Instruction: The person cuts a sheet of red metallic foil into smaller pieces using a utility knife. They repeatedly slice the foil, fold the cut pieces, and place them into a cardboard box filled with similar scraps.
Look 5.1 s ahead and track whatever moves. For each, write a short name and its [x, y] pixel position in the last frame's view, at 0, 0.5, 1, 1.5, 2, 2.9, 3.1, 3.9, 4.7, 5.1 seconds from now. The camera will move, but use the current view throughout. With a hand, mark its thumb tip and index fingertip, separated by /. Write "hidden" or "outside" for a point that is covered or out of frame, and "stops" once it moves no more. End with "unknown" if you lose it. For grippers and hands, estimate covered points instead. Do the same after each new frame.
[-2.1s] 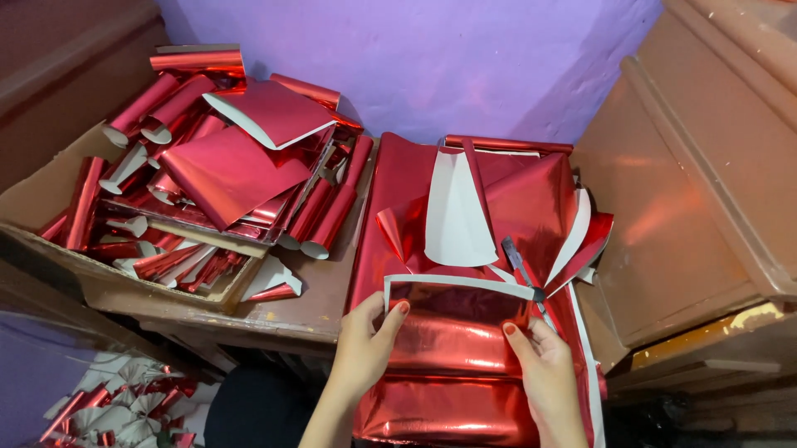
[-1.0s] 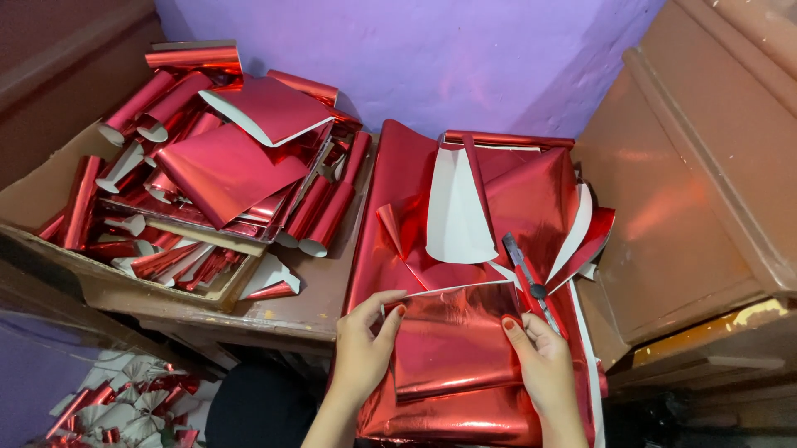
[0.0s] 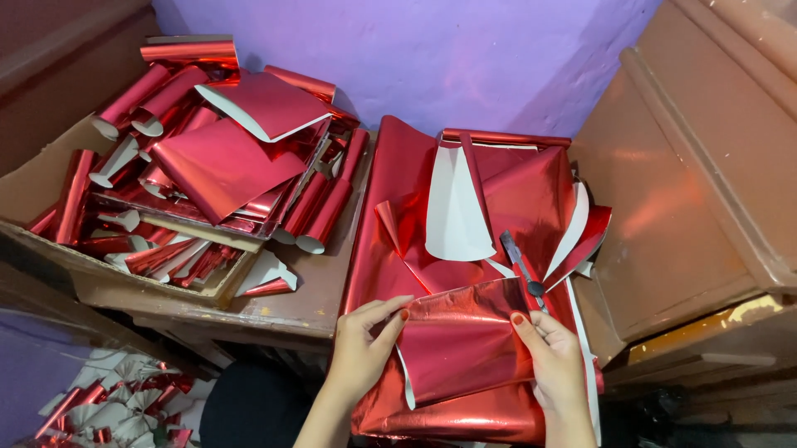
folded red foil piece: [466, 342] [468, 338] [455, 314] [462, 288] [460, 321] [462, 316] [465, 317] [465, 320] [514, 269] [474, 277]
left hand: [403, 315]/[413, 297] [402, 314]/[416, 294] [386, 306]/[392, 282] [392, 306]/[394, 280] [407, 309]/[410, 286] [407, 310]/[405, 291] [412, 312]/[411, 294] [411, 318]/[413, 300] [451, 366]/[455, 312] [448, 336]/[443, 333]
right hand: [517, 316]/[510, 317] [518, 317]/[514, 318] [456, 329]/[465, 312] [506, 298]/[513, 294] [502, 316]/[520, 326] [518, 322]/[515, 328] [520, 318]/[515, 331] [523, 316]/[512, 349] [504, 320]/[512, 304] [488, 332]/[486, 336]

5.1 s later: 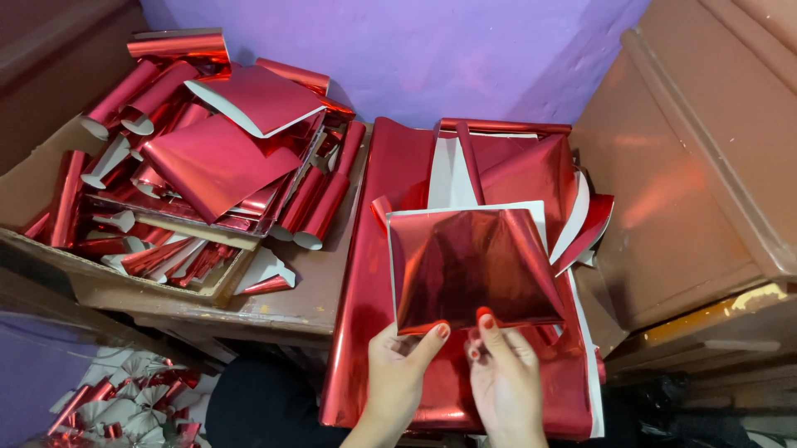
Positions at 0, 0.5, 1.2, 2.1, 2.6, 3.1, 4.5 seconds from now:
folded red foil piece: [472, 269] [450, 267] [431, 282] [396, 289] [383, 288] stops
red utility knife: [550, 326] [550, 326] [534, 279] [515, 325] [502, 372] [492, 372] [472, 372]
left hand: [446, 329]/[441, 327] [434, 326]/[429, 318] [419, 331]/[421, 310] [422, 333]/[443, 299] [433, 319]/[428, 297] [434, 320]/[432, 297] [426, 325]/[421, 285]
right hand: [487, 324]/[485, 328] [524, 313]/[520, 312] [531, 316]/[541, 279] [541, 380]/[516, 322] [522, 407]/[502, 373] [511, 405]/[490, 370] [475, 403]/[468, 367]

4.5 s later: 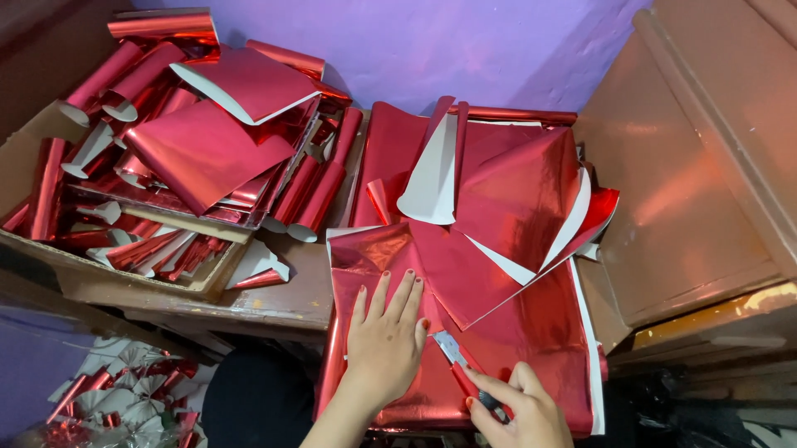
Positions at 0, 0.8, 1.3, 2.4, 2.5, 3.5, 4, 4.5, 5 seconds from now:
folded red foil piece: [379, 289] [383, 290] [406, 287] [412, 275] stops
red utility knife: [473, 382] [480, 367] [506, 361] [505, 345] [510, 341] [493, 294] [485, 283] [491, 283] [494, 289]
left hand: [425, 322]/[419, 280] [431, 315]/[423, 277] [456, 320]/[449, 277] [460, 296]/[453, 260] [461, 298]/[455, 261] [461, 297]/[451, 259] [461, 298]/[450, 261] [462, 297]/[450, 260] [459, 295]/[442, 258]
right hand: [474, 401]/[468, 364] [483, 389]/[475, 354] [509, 382]/[501, 334] [506, 363]/[507, 328] [516, 359]/[510, 324] [494, 303]/[489, 278] [489, 291]/[483, 266] [495, 294]/[489, 271] [497, 303]/[489, 273]

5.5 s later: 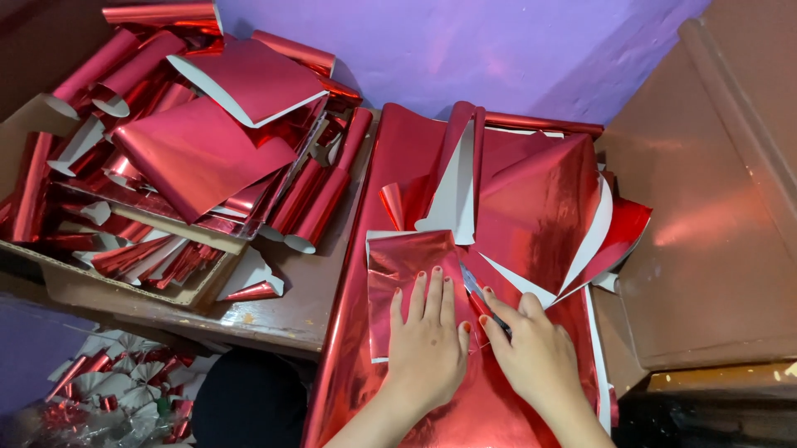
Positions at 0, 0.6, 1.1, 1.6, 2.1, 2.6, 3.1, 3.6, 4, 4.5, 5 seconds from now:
folded red foil piece: [413, 295] [414, 293] [415, 293] [416, 292] [423, 293] [421, 296] [402, 320] [331, 255] [325, 153] [358, 159] [358, 159]
red utility knife: [486, 309] [484, 291] [479, 293] [473, 267] [495, 279] [500, 290] [496, 279] stops
curled red foil sheet with white back: [455, 178] [455, 178] [455, 178] [455, 178] [455, 178] [455, 178] [455, 178] [455, 178] [455, 178] [455, 178] [469, 151]
left hand: [467, 323]/[448, 279] [463, 323]/[447, 280] [463, 324]/[447, 279] [464, 322]/[448, 279] [482, 356]/[454, 305] [418, 360]/[436, 334] [345, 322]/[359, 315] [261, 268]/[272, 239] [303, 218]/[307, 160] [351, 234]/[368, 216] [452, 218]/[448, 185]
right hand: [486, 320]/[487, 289] [473, 287]/[474, 262] [473, 292]/[475, 265] [472, 272]/[477, 249] [493, 292]/[499, 259] [504, 353]/[502, 315] [437, 332]/[444, 320] [381, 222]/[378, 214] [327, 186]/[370, 157] [412, 205]/[415, 175] [512, 216]/[511, 184]

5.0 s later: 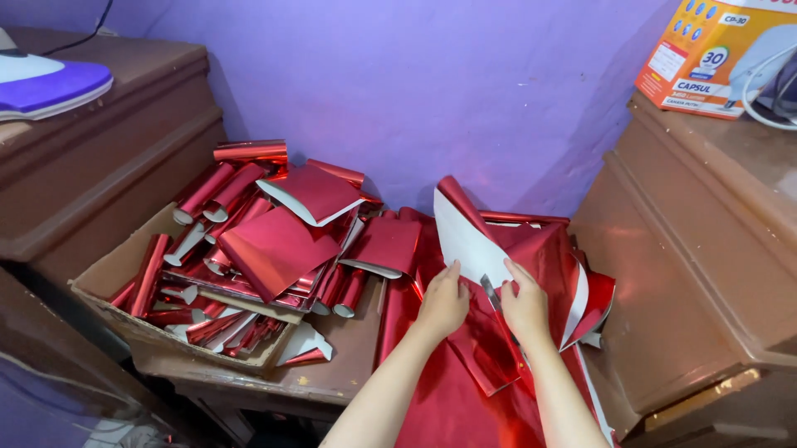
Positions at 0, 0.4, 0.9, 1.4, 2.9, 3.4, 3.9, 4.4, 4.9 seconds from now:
curled red foil sheet with white back: [471, 236] [491, 204] [483, 335] [500, 410] [476, 403] [478, 401] stops
left hand: [462, 287]/[457, 262] [455, 291]/[458, 241] [457, 382]/[453, 380] [455, 435]/[435, 428] [448, 400]/[453, 349] [453, 397]/[450, 348] [454, 394]/[451, 345] [454, 393]/[454, 344] [457, 391]/[458, 346]
right hand: [508, 285]/[504, 260] [505, 285]/[512, 243] [550, 391]/[536, 392] [550, 403]/[548, 401] [529, 401]/[526, 380] [532, 399]/[526, 370] [537, 397]/[528, 368] stops

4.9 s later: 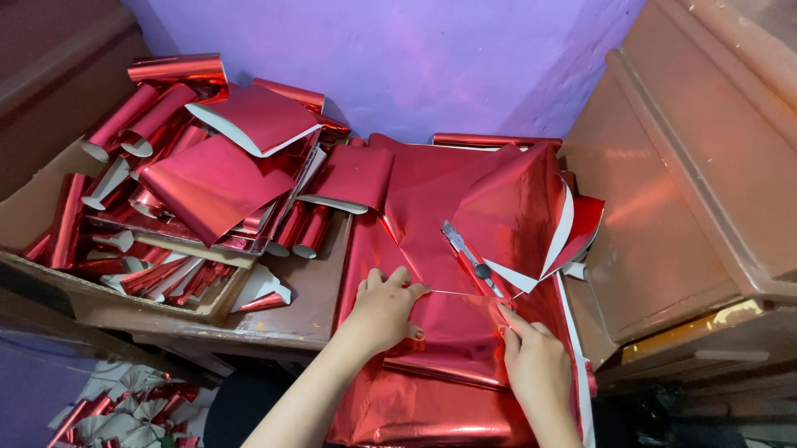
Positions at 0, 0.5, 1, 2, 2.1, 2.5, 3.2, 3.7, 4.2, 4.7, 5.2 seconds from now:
curled red foil sheet with white back: [448, 340] [446, 337] [455, 336] [454, 325] [454, 325] [460, 324] [454, 332] [454, 337] stops
left hand: [425, 334]/[428, 287] [422, 330]/[428, 290] [446, 341]/[446, 305] [442, 338]/[461, 309] [442, 339]/[460, 309] [440, 336]/[461, 308] [444, 344]/[457, 309] [441, 337]/[459, 308] [454, 357]/[459, 308] [458, 377]/[459, 307] [456, 387]/[461, 307]
right hand: [509, 332]/[504, 303] [502, 331]/[501, 309] [502, 329]/[499, 306] [491, 335]/[496, 306] [467, 345]/[469, 322] unknown

